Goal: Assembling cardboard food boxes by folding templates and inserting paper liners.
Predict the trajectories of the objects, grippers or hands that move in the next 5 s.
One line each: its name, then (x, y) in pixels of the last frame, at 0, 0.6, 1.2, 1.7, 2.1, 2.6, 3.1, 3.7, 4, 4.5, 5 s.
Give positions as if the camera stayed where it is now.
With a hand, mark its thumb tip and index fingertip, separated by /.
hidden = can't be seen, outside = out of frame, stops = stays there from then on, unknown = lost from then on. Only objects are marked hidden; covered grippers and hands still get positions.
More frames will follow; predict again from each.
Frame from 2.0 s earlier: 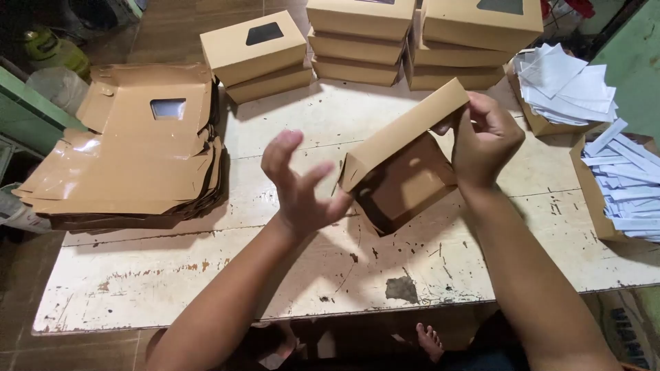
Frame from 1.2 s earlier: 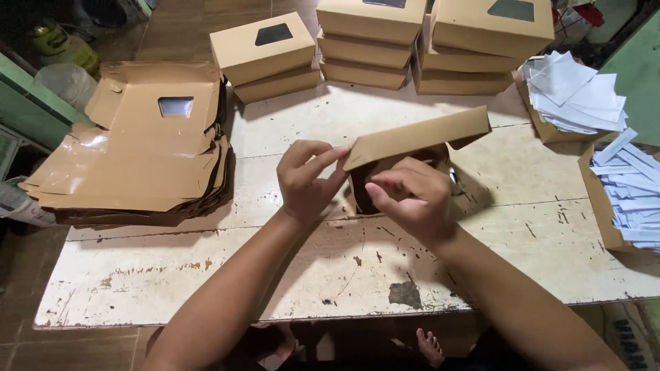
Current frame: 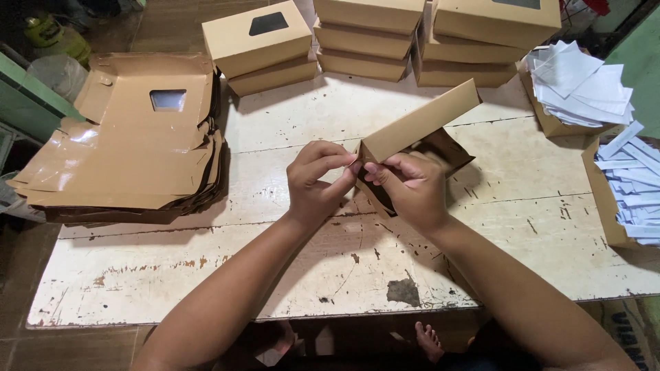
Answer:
brown cardboard box with window lid: (415, 142) (415, 139) (392, 131) (376, 140) (379, 152) (383, 156) (375, 149) (373, 138) (381, 157) (377, 174) (374, 173)
white paper liner sheet: (568, 70) (568, 70) (568, 70) (568, 70) (568, 70) (563, 72) (515, 100) (363, 199) (380, 208) stops
left hand: (357, 163)/(354, 159) (367, 169)/(369, 159) (356, 162)/(305, 110) (348, 162)/(310, 95) (335, 162)/(309, 104) (336, 163)/(315, 101) (332, 159)/(303, 101) (330, 160)/(301, 91) (335, 162)/(311, 94) (340, 168)/(332, 110) (339, 169)/(330, 107)
right hand: (374, 163)/(374, 166) (373, 165)/(375, 166) (372, 158)/(374, 160) (426, 127)/(424, 142) (520, 99)/(530, 81) (540, 96)/(537, 87) (497, 108)/(511, 88) (357, 203)/(365, 203) (443, 136)/(445, 138) (576, 167)/(584, 149) (649, 138)/(645, 125)

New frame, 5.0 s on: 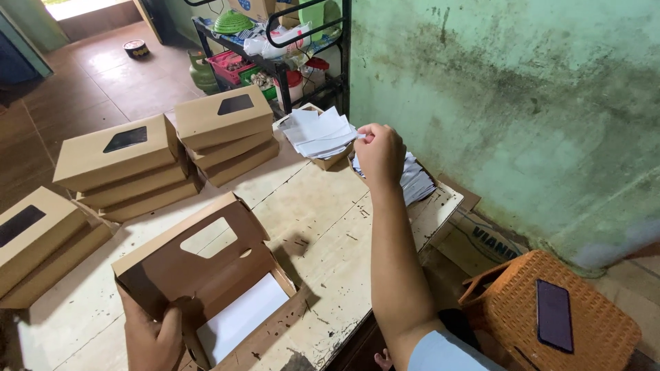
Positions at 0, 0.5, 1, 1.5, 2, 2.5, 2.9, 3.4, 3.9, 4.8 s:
brown cardboard box with window lid: (211, 283) (197, 271) (187, 262) (207, 268) (190, 276) (203, 265) (206, 266) (199, 261) (201, 261) (211, 268)
white paper liner sheet: (244, 316) (244, 316) (244, 316) (244, 316) (244, 316) (215, 285) hidden hidden hidden hidden
narrow white paper strip: (360, 136) (275, 211) outside outside outside hidden hidden hidden hidden hidden
left hand: (172, 306)/(128, 260) (160, 307)/(94, 274) (154, 306)/(90, 271) (143, 293)/(143, 273) (117, 305)/(129, 282) (175, 319)/(132, 263) (175, 331)/(144, 265) (172, 318)/(143, 272) (179, 320)/(150, 271) (194, 329)/(146, 264)
right hand: (367, 143)/(360, 137) (237, 235)/(214, 231) (218, 315)/(222, 295) (230, 301)/(243, 295) (248, 248)/(257, 241) (255, 273)/(215, 227) (269, 271)/(236, 235) (254, 259)/(221, 221) (261, 260)/(240, 238) (231, 299)/(211, 266)

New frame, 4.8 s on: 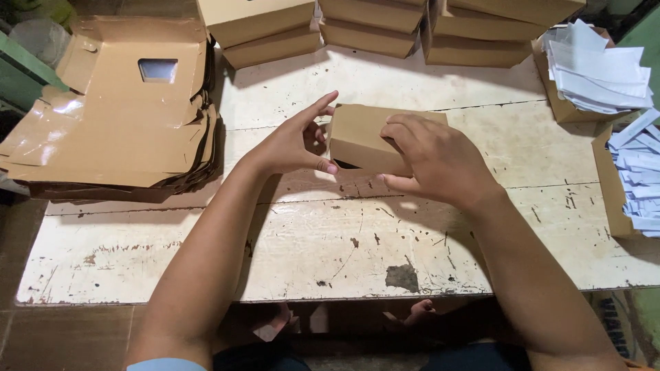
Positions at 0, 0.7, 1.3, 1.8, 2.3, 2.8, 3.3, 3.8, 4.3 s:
brown cardboard box with window lid: (384, 139) (391, 139) (390, 137) (391, 133) (394, 135) (394, 138) (385, 133) (370, 142) (366, 155)
left hand: (338, 178)/(334, 95) (349, 183)/(345, 113) (350, 181)/(346, 114) (354, 178)/(342, 98) (351, 184)/(353, 108) (350, 169)/(352, 108) (356, 182)/(345, 92) (332, 131)/(330, 102) (330, 134)/(327, 123)
right hand: (383, 178)/(386, 137) (363, 181)/(372, 141) (358, 178)/(350, 136) (367, 169)/(345, 143) (370, 175)/(352, 151) (373, 181)/(344, 150) (406, 125)/(436, 84) (406, 122)/(411, 105) (405, 127)/(406, 123)

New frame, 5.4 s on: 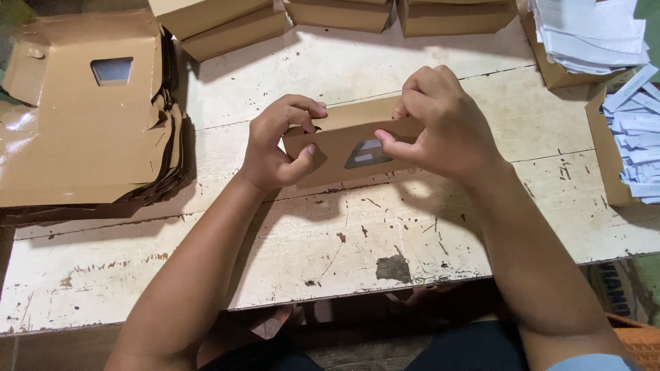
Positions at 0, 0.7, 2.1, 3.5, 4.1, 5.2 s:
brown cardboard box with window lid: (354, 141) (345, 146) (346, 135) outside stops
flat brown cardboard box template: (77, 120) (77, 120) (77, 120) (77, 120) (82, 118) (85, 133)
left hand: (310, 145)/(309, 133) (309, 145)/(309, 131) (286, 104)/(315, 93) (314, 129)/(327, 118) (105, 196)/(99, 158) (114, 238)/(114, 226)
right hand: (382, 136)/(405, 121) (387, 132)/(401, 122) (368, 186)/(350, 116) (358, 177)/(350, 155) (371, 163)/(361, 161) (366, 165)/(363, 162)

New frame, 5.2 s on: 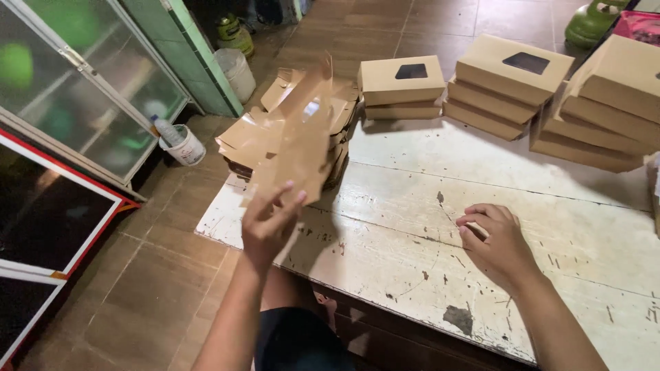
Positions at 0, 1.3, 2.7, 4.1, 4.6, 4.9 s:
flat brown cardboard box template: (296, 139) (414, 194) (428, 210) (433, 216) (437, 219) (435, 222)
left hand: (296, 202)/(302, 196) (457, 242)/(475, 213) (434, 207)/(445, 184) (438, 203)/(440, 177) (440, 204)/(445, 175) (440, 208)/(447, 176)
right hand: (461, 228)/(459, 226) (489, 232)/(494, 224) (512, 222)/(517, 204) (491, 197)/(496, 189) (462, 211)/(463, 205) (489, 199)/(493, 181)

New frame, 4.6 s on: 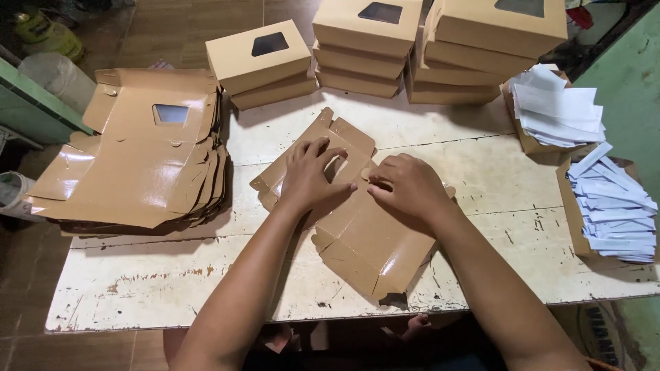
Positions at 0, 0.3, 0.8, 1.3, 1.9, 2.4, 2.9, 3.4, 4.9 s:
flat brown cardboard box template: (351, 204) (350, 207) (357, 232) (363, 237) (365, 243) (366, 246) (366, 239) (369, 245) (369, 229)
left hand: (350, 188)/(345, 155) (350, 192)/(347, 156) (359, 214)/(362, 149) (364, 218)/(367, 147) (364, 217)/(363, 174) (361, 209)/(367, 183) (326, 169)/(311, 128) (342, 172)/(345, 148) (349, 184)/(349, 160)
right hand: (372, 188)/(371, 180) (392, 168)/(391, 149) (394, 176)/(390, 167) (385, 190)/(375, 165) (400, 171)/(395, 149) (392, 169)/(390, 153) (411, 159)/(411, 144) (382, 177)/(381, 166) (369, 195)/(371, 164)

